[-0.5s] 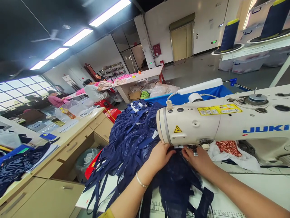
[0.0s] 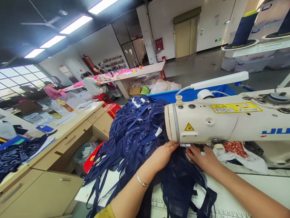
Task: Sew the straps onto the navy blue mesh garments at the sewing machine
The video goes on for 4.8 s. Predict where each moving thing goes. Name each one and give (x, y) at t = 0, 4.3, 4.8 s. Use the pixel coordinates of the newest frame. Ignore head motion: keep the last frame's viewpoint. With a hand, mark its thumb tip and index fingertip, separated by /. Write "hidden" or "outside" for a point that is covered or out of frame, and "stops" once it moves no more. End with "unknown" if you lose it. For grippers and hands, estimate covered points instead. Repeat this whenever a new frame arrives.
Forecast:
navy blue mesh garment with straps: (180, 183) (174, 179) (165, 171)
left hand: (173, 150)/(183, 145) (170, 150)/(176, 148) (163, 143)/(167, 139)
right hand: (189, 150)/(187, 146) (192, 149)/(180, 149) unknown

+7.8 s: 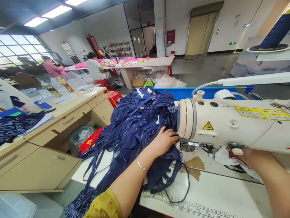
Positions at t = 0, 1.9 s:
navy blue mesh garment with straps: (163, 165) (166, 176)
left hand: (174, 141)/(178, 142) (189, 152)/(188, 150)
right hand: (231, 143)/(226, 121) (187, 149)/(188, 148)

